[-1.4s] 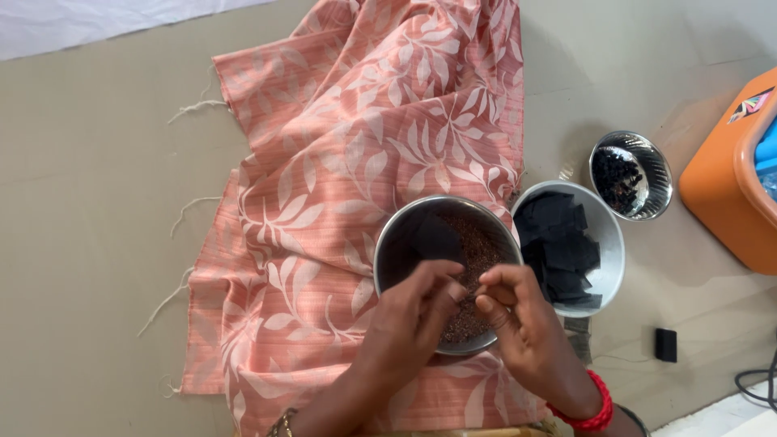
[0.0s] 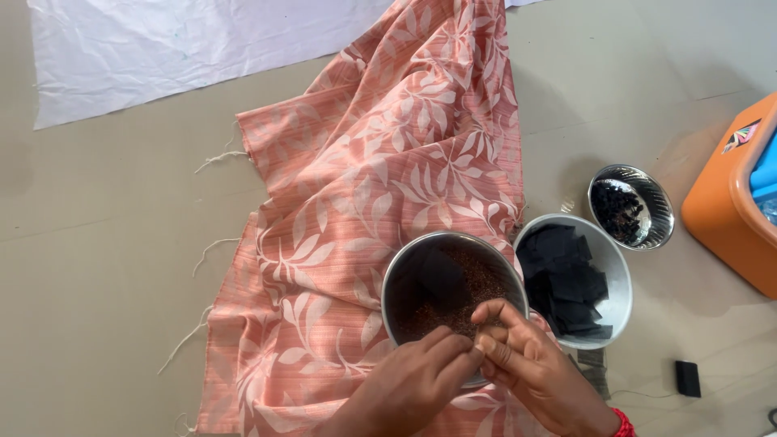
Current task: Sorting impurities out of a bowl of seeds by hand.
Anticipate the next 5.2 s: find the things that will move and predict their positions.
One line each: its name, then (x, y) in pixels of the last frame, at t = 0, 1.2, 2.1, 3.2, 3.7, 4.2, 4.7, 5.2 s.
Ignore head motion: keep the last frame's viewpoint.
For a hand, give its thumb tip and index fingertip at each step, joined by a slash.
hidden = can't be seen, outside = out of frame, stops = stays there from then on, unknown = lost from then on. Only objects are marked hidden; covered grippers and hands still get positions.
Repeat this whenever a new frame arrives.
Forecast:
small black mesh seed wrap: (442, 277) (442, 277) (430, 285) (439, 324) (446, 327) (447, 326) (445, 319) (441, 319)
left hand: (462, 377)/(475, 351) (447, 328)/(448, 317) (419, 308)/(401, 273) (426, 311)/(440, 303) (436, 312)/(450, 308) (436, 311)/(451, 307) (429, 309)/(446, 305) (426, 312)/(443, 307)
right hand: (487, 336)/(480, 319) (632, 214)/(641, 204) (463, 281)/(461, 271) (467, 326)/(461, 315) (469, 325)/(456, 306) (464, 326)/(462, 307) (490, 328)/(482, 304) (466, 334)/(451, 317)

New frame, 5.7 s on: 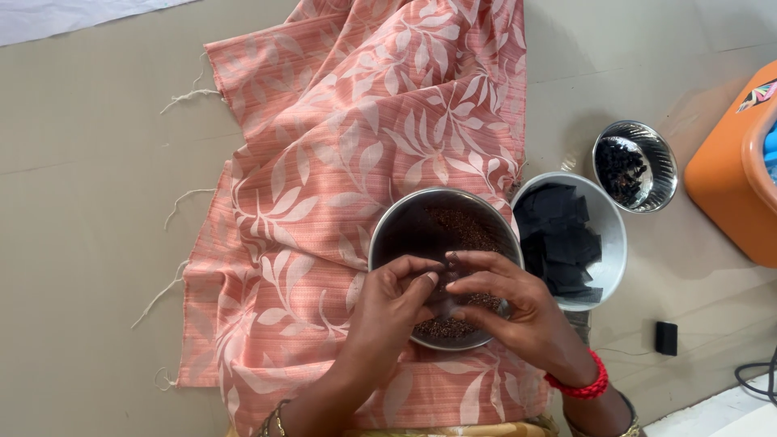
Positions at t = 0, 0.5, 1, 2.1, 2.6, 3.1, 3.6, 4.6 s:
small black mesh seed wrap: (446, 283) (449, 274) (451, 271) (460, 288) (463, 277) (469, 287) (468, 289) hidden
left hand: (434, 273)/(444, 270) (435, 273)/(445, 275) (438, 274)/(448, 277) (449, 288)/(446, 279) (451, 289)/(455, 268) (457, 288)/(460, 277) (459, 291)/(460, 285) (465, 314)/(466, 301)
right hand: (464, 311)/(451, 292) (463, 281)/(457, 273) (468, 274)/(469, 265) (468, 293)/(456, 279) (482, 282)/(472, 271) (478, 291)/(467, 279) (479, 287)/(471, 283) (477, 292)/(474, 289)

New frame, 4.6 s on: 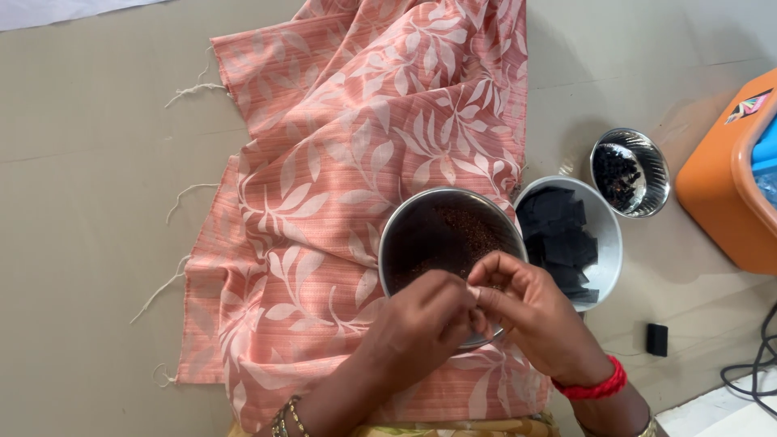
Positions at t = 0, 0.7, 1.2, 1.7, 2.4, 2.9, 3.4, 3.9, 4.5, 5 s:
small black mesh seed wrap: hidden hidden hidden (476, 304) (471, 295) (468, 289) hidden hidden hidden hidden
left hand: (465, 313)/(466, 299) (460, 314)/(456, 314) (461, 292)/(470, 291) (465, 339)/(482, 315) (463, 322)/(466, 311) (455, 285)/(467, 290) (472, 294)/(469, 269) (418, 268)/(418, 250) (428, 263)/(406, 233) (432, 268)/(438, 242)
right hand: (476, 291)/(473, 287) (471, 297)/(463, 270) (478, 303)/(475, 272) (486, 298)/(471, 279) (479, 305)/(476, 274) (476, 303)/(490, 270) (561, 238)/(565, 214) (507, 214)/(505, 195) (485, 250)/(481, 233) (487, 258)/(479, 245)

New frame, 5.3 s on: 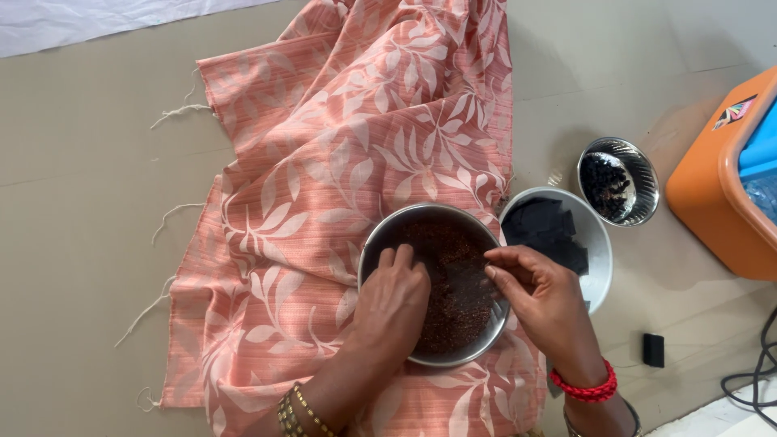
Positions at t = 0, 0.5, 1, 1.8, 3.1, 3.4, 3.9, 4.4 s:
small black mesh seed wrap: (427, 265) (424, 287) (421, 289) (437, 297) (435, 290) (437, 286) (439, 284) (444, 283)
left hand: (406, 290)/(412, 277) (418, 278)/(428, 273) (411, 278)/(425, 271) (430, 280)/(446, 274) (424, 277)/(433, 274) (426, 278)/(438, 279) (428, 279)/(439, 280) (435, 279)/(447, 282)
right hand: (490, 273)/(483, 260) (464, 275)/(461, 259) (462, 283)/(455, 269) (465, 301)/(455, 284) (454, 311)/(445, 297) (453, 297)/(449, 289) (455, 288)/(452, 283) (455, 287)/(454, 280)

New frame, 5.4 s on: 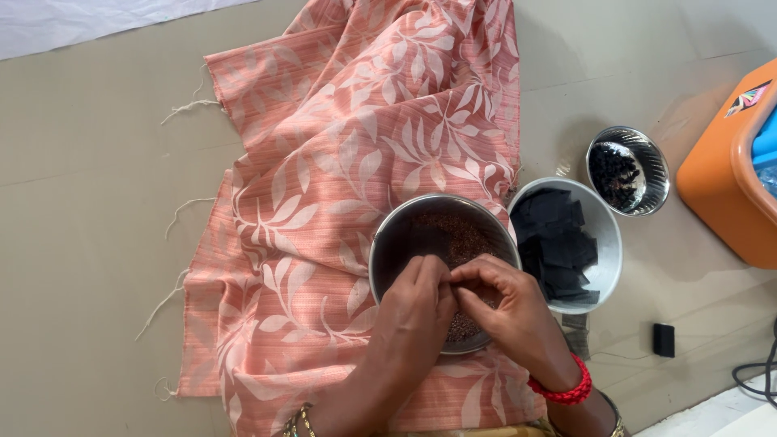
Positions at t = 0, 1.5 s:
left hand: (450, 285)/(444, 279) (460, 294)/(461, 289)
right hand: (461, 292)/(451, 279) (482, 296)/(472, 289)

